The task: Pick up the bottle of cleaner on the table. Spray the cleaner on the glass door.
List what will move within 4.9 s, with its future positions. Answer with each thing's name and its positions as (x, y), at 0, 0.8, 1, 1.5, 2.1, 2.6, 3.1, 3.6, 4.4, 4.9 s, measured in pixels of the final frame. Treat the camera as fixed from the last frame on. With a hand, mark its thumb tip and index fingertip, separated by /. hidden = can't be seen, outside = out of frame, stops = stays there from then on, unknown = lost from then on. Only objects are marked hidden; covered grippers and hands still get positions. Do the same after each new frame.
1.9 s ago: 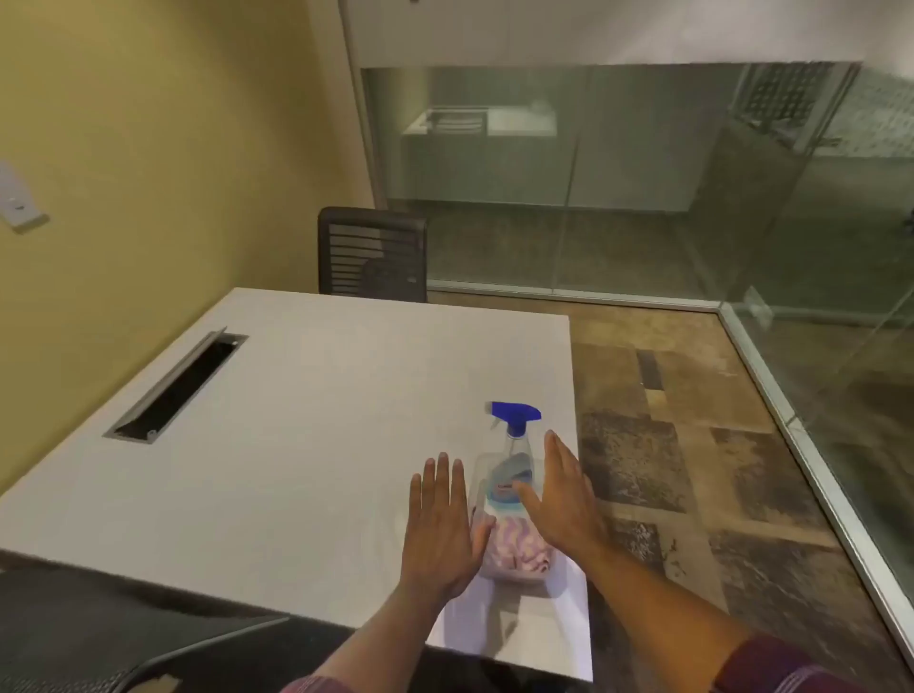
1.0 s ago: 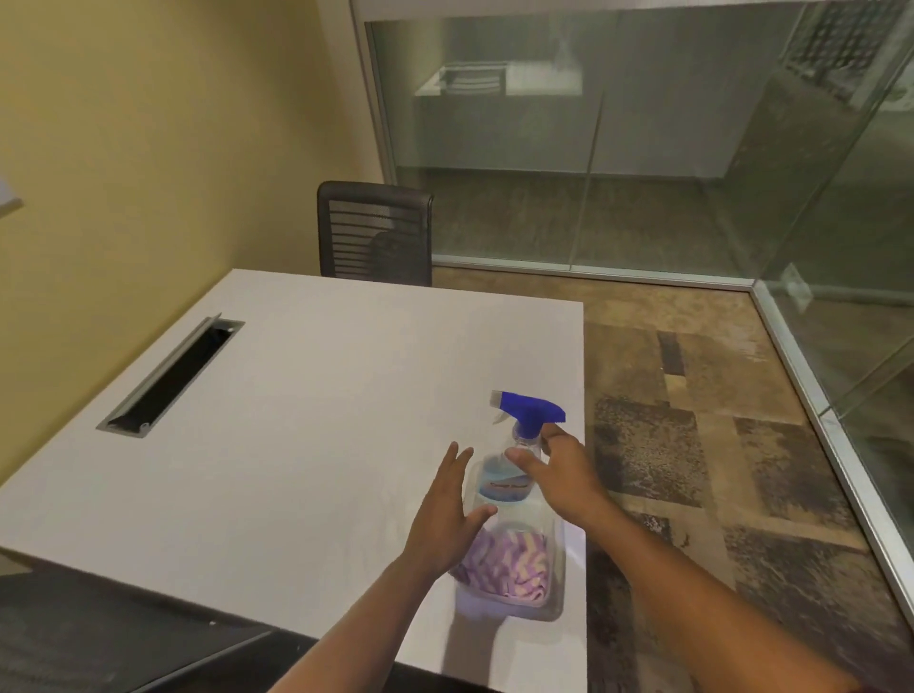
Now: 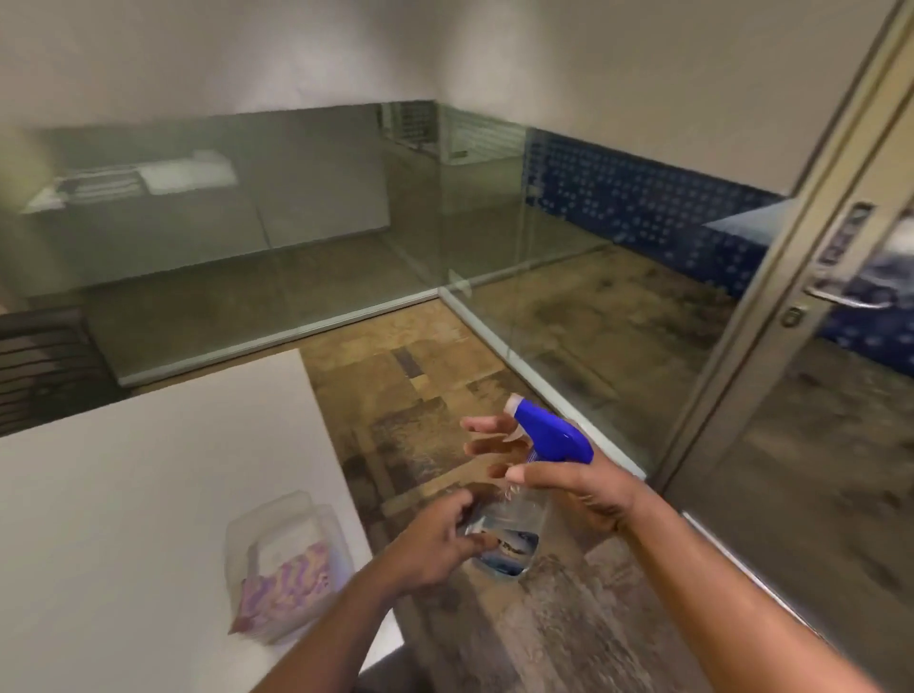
clear spray bottle with blue trigger head: (523, 500) outside outside outside outside outside outside outside outside outside
left hand: (503, 534)/(506, 493) outside/(902, 297) outside outside outside outside outside outside outside outside
right hand: (518, 466)/(496, 422) outside outside outside outside outside outside outside outside outside

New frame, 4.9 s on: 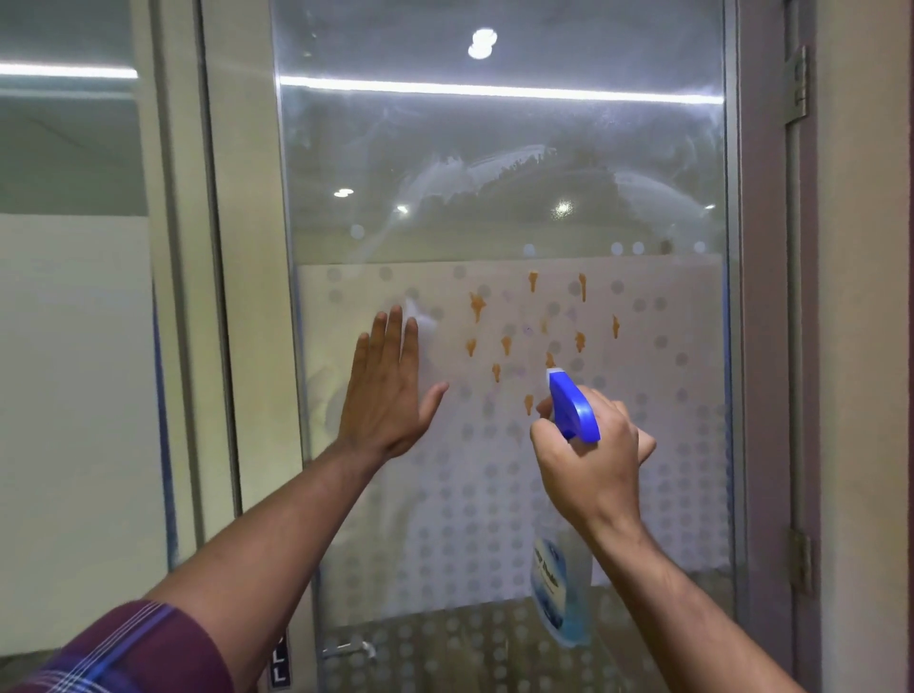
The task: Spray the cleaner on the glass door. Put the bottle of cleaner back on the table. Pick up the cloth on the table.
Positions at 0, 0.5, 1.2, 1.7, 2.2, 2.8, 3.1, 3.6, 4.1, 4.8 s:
clear spray bottle with blue trigger head: (561, 532) (631, 670) hidden hidden hidden hidden hidden hidden hidden hidden
left hand: (439, 381)/(403, 319) (515, 570)/(491, 500) unknown
right hand: (551, 429)/(544, 430) (584, 549)/(564, 539) unknown

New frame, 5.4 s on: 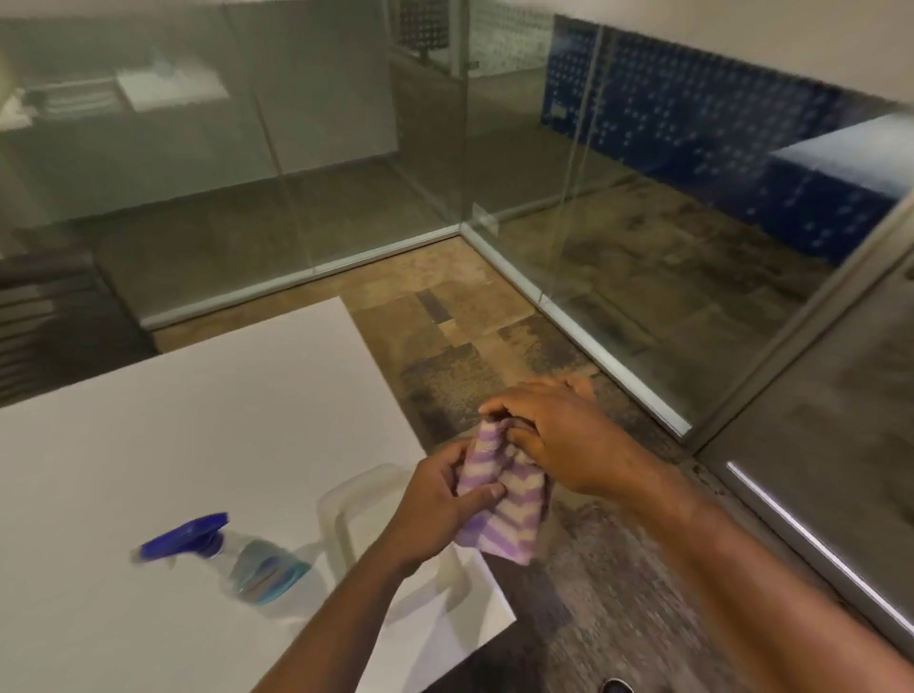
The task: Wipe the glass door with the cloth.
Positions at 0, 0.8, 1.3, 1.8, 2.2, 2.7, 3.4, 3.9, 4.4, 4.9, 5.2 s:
purple and white zigzag cloth: (504, 493) outside outside outside outside outside outside outside outside outside outside
left hand: (504, 480)/(501, 445) outside outside outside outside outside outside outside outside outside outside
right hand: (502, 423)/(479, 406) outside outside outside outside outside outside outside outside outside outside

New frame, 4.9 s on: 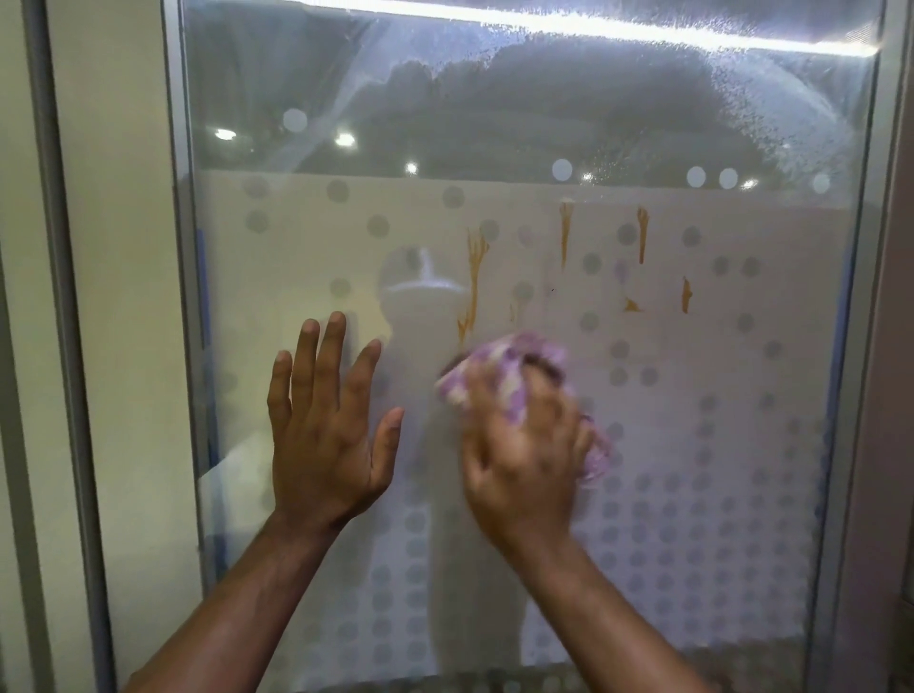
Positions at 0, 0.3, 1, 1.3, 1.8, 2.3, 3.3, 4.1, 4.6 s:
purple and white zigzag cloth: (514, 386) (500, 385) (464, 376) (540, 219) (442, 252) (413, 338) (444, 426) (582, 421) (708, 363)
left hand: (392, 400)/(362, 335) (381, 398)/(361, 336) (353, 316)/(338, 258) (353, 315)/(343, 258) (342, 332)/(341, 261) (353, 315)/(330, 247) (322, 303)/(311, 243) (502, 357)/(457, 282) (496, 359)/(458, 286)
right hand: (473, 421)/(472, 373) (491, 407)/(465, 373) (452, 390)/(428, 365) (511, 237)/(520, 179) (441, 256)/(423, 208) (388, 364)/(365, 324) (429, 451)/(398, 434) (573, 447)/(554, 423) (663, 405)/(670, 361)

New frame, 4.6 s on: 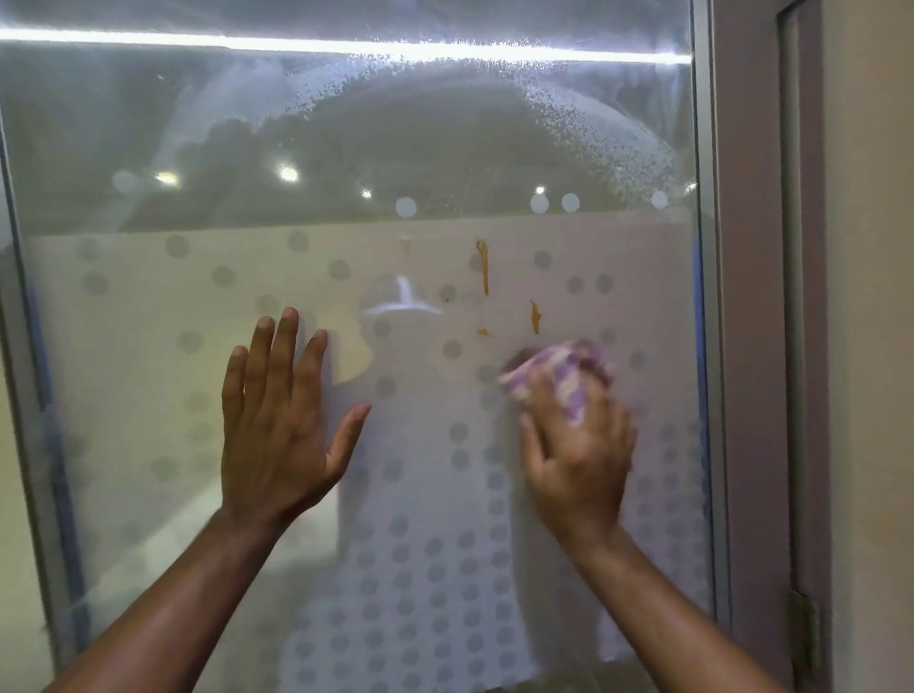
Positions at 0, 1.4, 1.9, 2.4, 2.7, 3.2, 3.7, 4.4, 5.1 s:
purple and white zigzag cloth: (560, 381) (621, 238) (543, 337) (441, 346) (244, 446) (192, 234) (168, 571) (564, 385) (580, 467)
left hand: (352, 397)/(303, 329) (348, 395)/(302, 329) (347, 396)/(303, 330) (163, 401)/(107, 341) (124, 425)/(77, 356) (68, 437)/(33, 352) (36, 439)/(50, 357) (205, 460)/(178, 400) (191, 466)/(162, 415)
right hand: (526, 425)/(524, 382) (599, 266)/(602, 215) (528, 350)/(525, 319) (404, 374)/(406, 328) (228, 472)/(187, 449) (171, 271)/(151, 227) (146, 608)/(96, 592) (565, 421)/(562, 371) (550, 489)/(566, 448)

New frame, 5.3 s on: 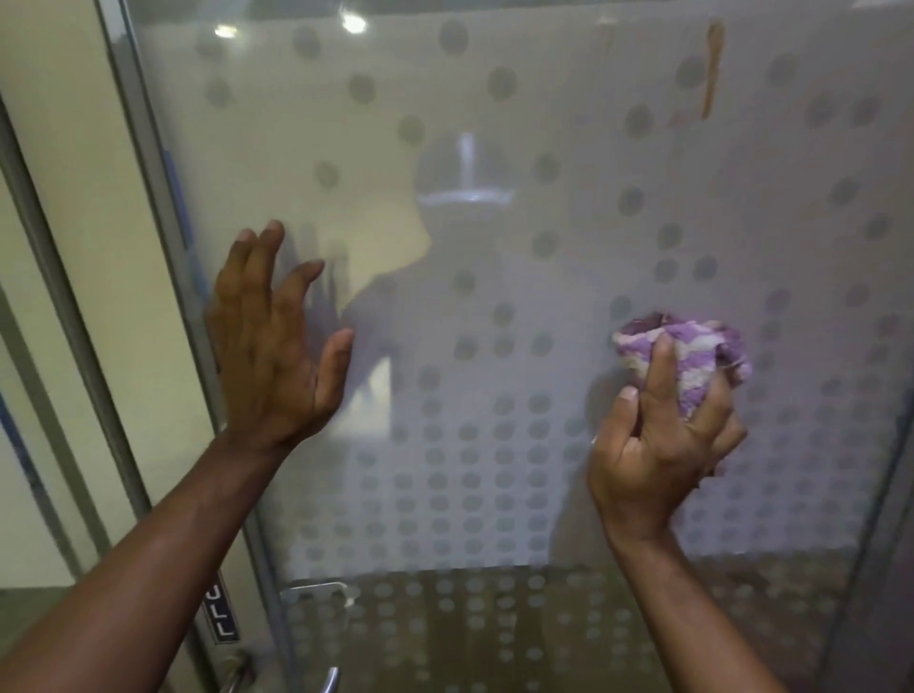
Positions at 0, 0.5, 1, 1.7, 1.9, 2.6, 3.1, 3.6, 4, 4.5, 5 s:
purple and white zigzag cloth: (685, 361) (407, 403) (379, 473) (825, 393) (843, 371) outside (677, 221) outside (638, 68) outside outside
left hand: (341, 319)/(310, 263) (266, 341)/(284, 261) (304, 345)/(291, 273) (513, 315)/(465, 241) (517, 303)/(470, 225) (513, 307)/(469, 229) (516, 307)/(472, 227) (524, 301)/(481, 224) (365, 178)/(295, 94) (331, 187)/(273, 116) (330, 187)/(279, 120)
right hand: (635, 390)/(659, 344) (368, 448)/(372, 383) (363, 509)/(334, 479) (779, 433)/(801, 376) (812, 404)/(825, 349) outside (654, 256)/(635, 224) outside (626, 113)/(603, 55) outside (539, 2)/outside

